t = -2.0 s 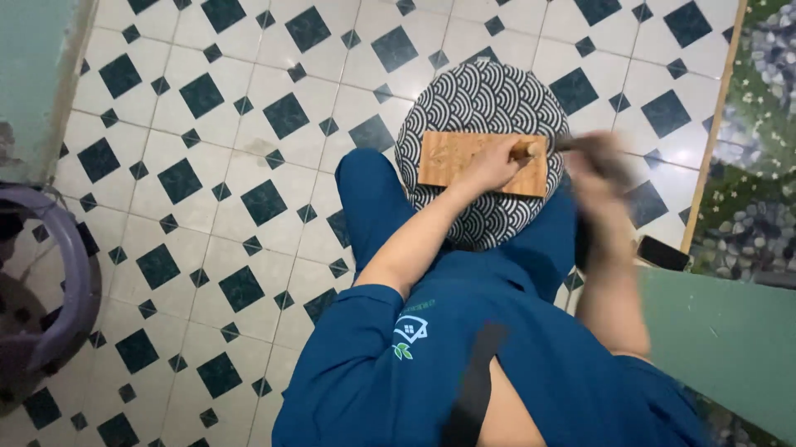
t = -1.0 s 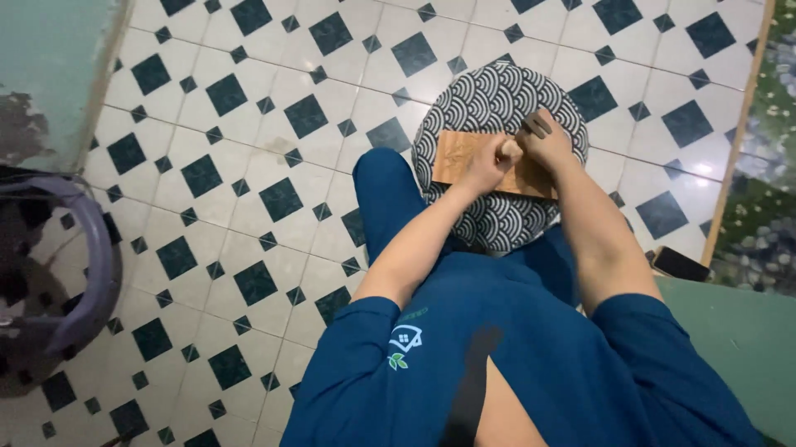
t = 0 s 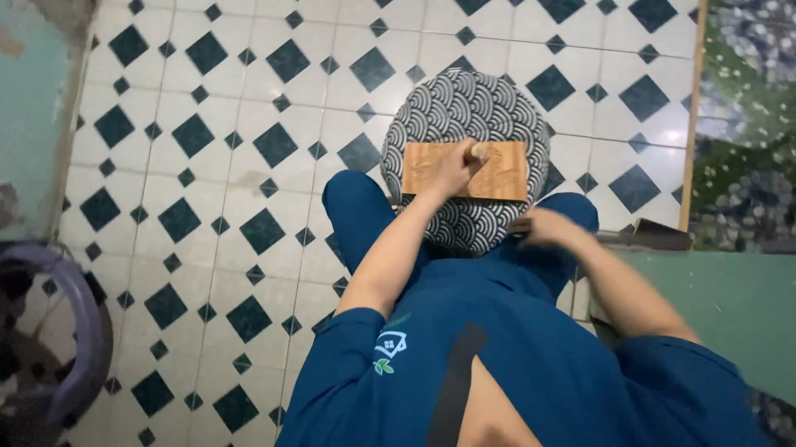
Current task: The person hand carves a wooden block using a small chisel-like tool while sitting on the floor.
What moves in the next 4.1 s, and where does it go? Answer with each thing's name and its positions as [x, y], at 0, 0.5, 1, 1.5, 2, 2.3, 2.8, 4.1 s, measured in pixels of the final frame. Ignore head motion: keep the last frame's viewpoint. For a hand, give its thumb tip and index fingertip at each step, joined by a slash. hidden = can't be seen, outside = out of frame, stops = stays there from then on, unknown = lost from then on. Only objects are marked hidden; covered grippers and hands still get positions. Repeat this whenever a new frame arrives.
claw hammer: [529, 227] [522, 223] [523, 255] [571, 192] [530, 184] [576, 184] [597, 181] [541, 179]
wooden-handled chisel: [476, 153] [461, 149] [462, 155] [492, 183] [489, 166] [488, 148] [500, 168] [487, 161]
carved wooden block: [465, 170] [463, 170] [462, 185] stops
left hand: [486, 162]/[478, 155] [471, 154]/[467, 149] [479, 157]/[474, 155] [504, 188]/[495, 181] [502, 172]/[499, 167] [499, 160]/[493, 153] [493, 177]/[495, 173] [493, 168]/[497, 156]
right hand: [517, 250]/[516, 227] [511, 227]/[516, 228] [506, 271]/[510, 250] [539, 189]/[567, 167] [498, 181]/[522, 158] [556, 179]/[567, 148] [570, 181]/[588, 145] [503, 177]/[522, 162]

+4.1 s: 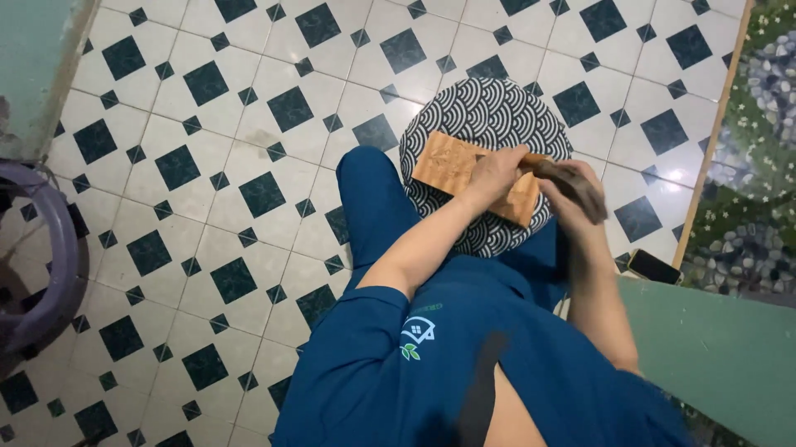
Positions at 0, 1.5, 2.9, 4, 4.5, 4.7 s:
claw hammer: [571, 186] [595, 183] [576, 180] [641, 189] [610, 159] [586, 181]
left hand: [519, 168]/[526, 156] [526, 173]/[529, 162] [524, 150]/[523, 145] [525, 168]/[526, 160] [519, 154]/[519, 150] [523, 168]/[517, 160]
right hand: [533, 178]/[553, 166] [551, 167]/[567, 159] [540, 172]/[559, 163] [624, 181]/[642, 166] [591, 144]/[613, 124] [549, 171]/[566, 162]

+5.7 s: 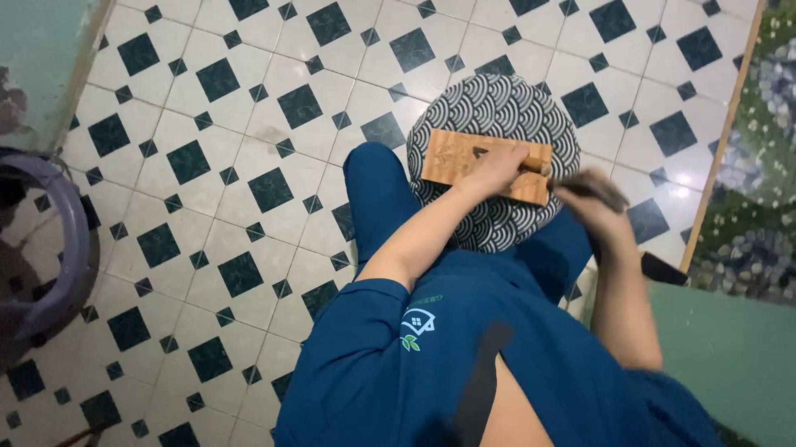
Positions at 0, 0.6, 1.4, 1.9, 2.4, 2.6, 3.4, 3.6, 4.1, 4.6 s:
claw hammer: [590, 194] [622, 181] [591, 176] [592, 180] [587, 206] [607, 203] [573, 207] [605, 202] [580, 202] [562, 223]
left hand: [522, 164]/[520, 163] [525, 161]/[521, 155] [523, 174]/[529, 164] [529, 146]/[532, 153] [517, 196]/[523, 175] [530, 174]/[531, 159] [521, 172]/[523, 162] [524, 175]/[533, 163] [523, 166]/[518, 172] [522, 169]/[520, 173]
right hand: [554, 193]/[564, 187] [591, 168]/[623, 147] [554, 167]/[572, 164] [556, 164]/[571, 166] [549, 191]/[560, 204] [576, 191]/[587, 182] [533, 207]/[544, 202] [567, 194]/[583, 185] [549, 196]/[560, 185] [529, 226]/[543, 220]

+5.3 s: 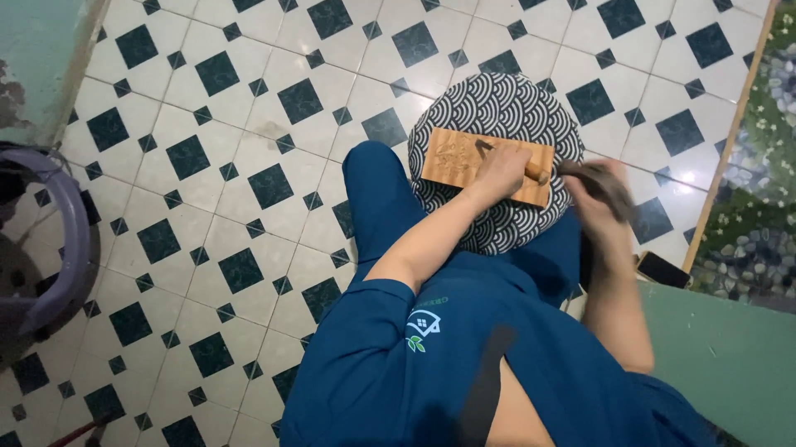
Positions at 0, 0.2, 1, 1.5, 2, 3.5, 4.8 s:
claw hammer: [597, 189] [579, 197] [602, 201] [576, 188] [576, 189] [590, 194] [569, 199]
right hand: [562, 174]/[578, 166] [539, 192]/[559, 183] [564, 189]/[586, 177] [540, 178]/[561, 168] [540, 183]/[561, 172] [549, 185]/[570, 175] [531, 189]/[546, 183]

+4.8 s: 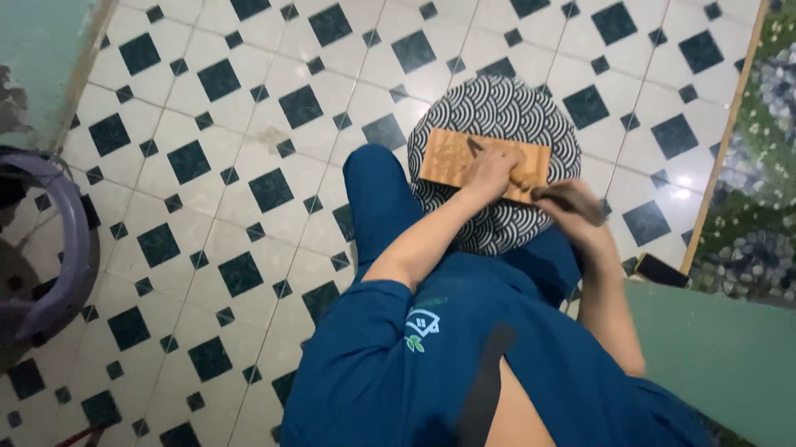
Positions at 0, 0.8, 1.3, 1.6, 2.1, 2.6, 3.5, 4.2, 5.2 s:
claw hammer: [567, 202] [555, 205] [569, 194] [603, 195] [602, 198] [561, 166] [563, 174] [604, 171] [566, 203]
wooden-handled chisel: [500, 166] [492, 171] [506, 167] [508, 170] [506, 142] [494, 153] [506, 151] [514, 147] [511, 157]
left hand: [517, 161]/[519, 160] [514, 160]/[510, 164] [509, 177]/[518, 159] [513, 178]/[519, 164] [499, 152]/[510, 137] [494, 162]/[505, 150] [493, 158]/[508, 151] [507, 149]/[520, 149] [510, 166]/[515, 155]
right hand: [529, 193]/[544, 187] [519, 205]/[538, 201] [534, 189]/[555, 169] [563, 181]/[589, 164] [556, 188]/[574, 171] [521, 167]/[541, 150] [527, 176]/[544, 165] [558, 160]/[580, 143] [520, 198]/[535, 186]

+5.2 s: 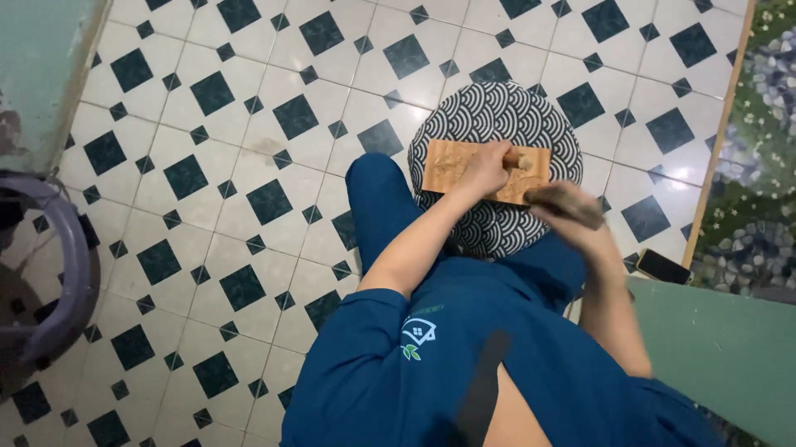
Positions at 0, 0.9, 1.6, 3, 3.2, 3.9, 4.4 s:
claw hammer: [563, 205] [574, 192] [599, 191] [586, 181] [571, 193] [579, 181] [580, 203]
left hand: [506, 168]/[511, 157] [507, 174]/[516, 160] [513, 167]/[518, 161] [512, 162]/[519, 154] [517, 169]/[522, 158] [526, 165]/[521, 157] [516, 179]/[513, 176]
right hand: [517, 202]/[531, 189] [530, 194]/[545, 178] [556, 176]/[581, 163] [548, 172]/[570, 157] [524, 204]/[537, 183] [534, 179]/[551, 159] [542, 205]/[554, 191]

